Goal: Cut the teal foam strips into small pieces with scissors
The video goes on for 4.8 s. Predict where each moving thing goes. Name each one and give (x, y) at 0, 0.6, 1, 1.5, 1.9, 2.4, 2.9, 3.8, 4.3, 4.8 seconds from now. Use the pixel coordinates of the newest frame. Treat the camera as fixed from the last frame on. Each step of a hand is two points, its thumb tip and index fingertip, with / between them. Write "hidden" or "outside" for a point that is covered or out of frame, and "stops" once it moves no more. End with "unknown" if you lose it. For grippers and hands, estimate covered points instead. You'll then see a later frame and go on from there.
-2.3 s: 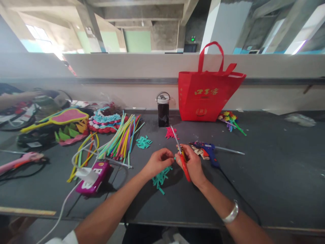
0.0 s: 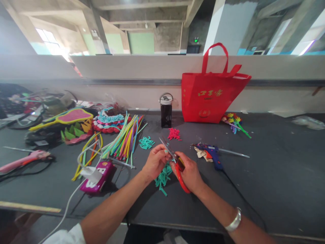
red-handled scissors: (176, 163) (176, 164) (176, 164) (182, 157) (184, 155) (186, 156) (185, 156) (177, 161) stops
short teal strip: (167, 150) (167, 149) (167, 150) (170, 150) (175, 158) (176, 158) (174, 154) (169, 148) stops
left hand: (169, 152)/(167, 152) (168, 151)/(167, 151) (169, 152)/(168, 152) (171, 153)/(169, 153) (177, 159)/(175, 162) (176, 157)/(176, 159) (175, 157)/(174, 157) (170, 150)/(169, 151) stops
right hand: (173, 163)/(172, 156) (174, 163)/(172, 156) (174, 164)/(172, 157) (178, 157)/(179, 150) (179, 157)/(181, 148) (180, 157)/(180, 148) (179, 158)/(180, 149) (176, 161)/(175, 151) (177, 161)/(175, 152) (176, 160)/(175, 154)

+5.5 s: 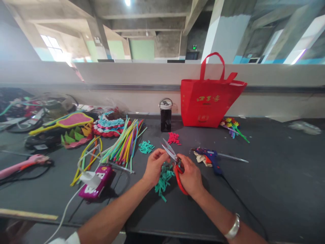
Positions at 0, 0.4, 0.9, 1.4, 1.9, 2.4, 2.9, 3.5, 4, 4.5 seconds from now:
red-handled scissors: (177, 164) (184, 161) (190, 159) (187, 160) (176, 166) stops
short teal strip: (168, 152) (175, 160) (177, 164) (176, 162) (168, 150) stops
left hand: (168, 154)/(167, 157) (172, 162)/(172, 165) (174, 162)/(176, 166) (175, 164)/(175, 165) (166, 152)/(165, 155) (167, 153)/(166, 156) stops

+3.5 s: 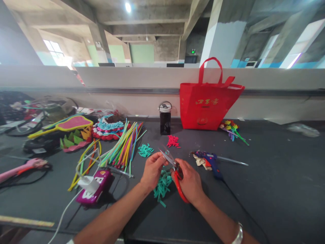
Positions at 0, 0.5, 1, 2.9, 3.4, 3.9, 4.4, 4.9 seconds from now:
red-handled scissors: (176, 171) (176, 171) (176, 171) (188, 161) (190, 159) (188, 159) (189, 159) (184, 161)
short teal strip: (167, 154) (166, 154) (167, 155) (155, 156) (155, 155) hidden hidden hidden
left hand: (166, 156)/(167, 159) (167, 156)/(167, 159) (167, 158)/(167, 161) (147, 146)/(147, 145) (157, 158)/(159, 155) (152, 152)/(154, 152) (172, 168)/(170, 168) (170, 165)/(169, 166)
right hand: (175, 171)/(174, 161) (175, 171)/(173, 163) (175, 170)/(174, 163) (182, 161)/(181, 159) (183, 159)/(182, 158) (182, 161)/(181, 158) (183, 160)/(181, 157) (179, 165)/(179, 158)

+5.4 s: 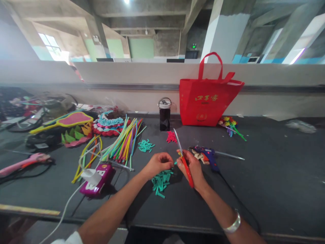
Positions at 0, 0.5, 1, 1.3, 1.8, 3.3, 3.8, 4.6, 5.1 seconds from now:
red-handled scissors: (183, 157) (184, 157) (182, 158) (181, 161) (177, 161) (175, 164) (181, 159) (184, 158) (179, 162)
short teal strip: (175, 163) (176, 163) (175, 162) (171, 157) (167, 149) (166, 152) (172, 161) (174, 160) (165, 149)
left hand: (174, 165)/(172, 165) (174, 165)/(174, 165) (173, 164)/(172, 165) (169, 159)/(170, 161) (167, 153)/(167, 154) (167, 154)/(167, 155) (171, 163)/(171, 165) (174, 162)/(174, 164) (166, 152)/(164, 151)
right hand: (179, 160)/(178, 152) (180, 159)/(179, 151) (179, 160)/(178, 151) (179, 160)/(178, 154) (178, 163)/(176, 153) (177, 165)/(173, 157) (176, 159)/(179, 152) (178, 160)/(178, 150) (175, 161)/(176, 152)

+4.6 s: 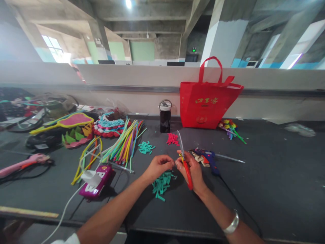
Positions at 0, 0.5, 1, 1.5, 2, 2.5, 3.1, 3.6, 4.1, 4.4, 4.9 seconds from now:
red-handled scissors: (184, 161) (179, 164) (175, 166) stops
short teal strip: (175, 163) (166, 151) (164, 150) (166, 152) (167, 153) (168, 155) (163, 150) (167, 155) stops
left hand: (175, 164)/(174, 166) (166, 154)/(165, 153) (166, 153)/(164, 154) (167, 155)/(166, 154) (168, 155)/(167, 155) (169, 157)/(169, 157) (164, 152)/(164, 155) (168, 156)/(168, 156) stops
right hand: (178, 162)/(178, 152) (176, 163)/(176, 154) (175, 166)/(173, 155) (176, 166)/(174, 157) (176, 167)/(174, 157) (175, 168)/(173, 159) (177, 167)/(174, 155) (175, 168)/(174, 157) (173, 167)/(172, 158) stops

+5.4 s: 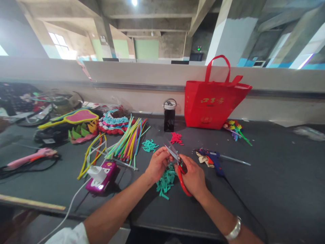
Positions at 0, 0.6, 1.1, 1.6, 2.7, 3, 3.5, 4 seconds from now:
red-handled scissors: (179, 164) (178, 166) (179, 166) (179, 166) (188, 159) (188, 159) (185, 162) (179, 163)
short teal strip: (169, 150) (169, 150) (171, 152) (171, 153) (179, 162) (179, 162) (171, 149) (168, 149)
left hand: (170, 152)/(171, 154) (172, 154)/(171, 154) (173, 155)/(172, 155) (174, 155)/(173, 156) (178, 164)/(178, 167) (180, 164)/(179, 166) (172, 152)/(171, 152) (171, 152)/(171, 151)

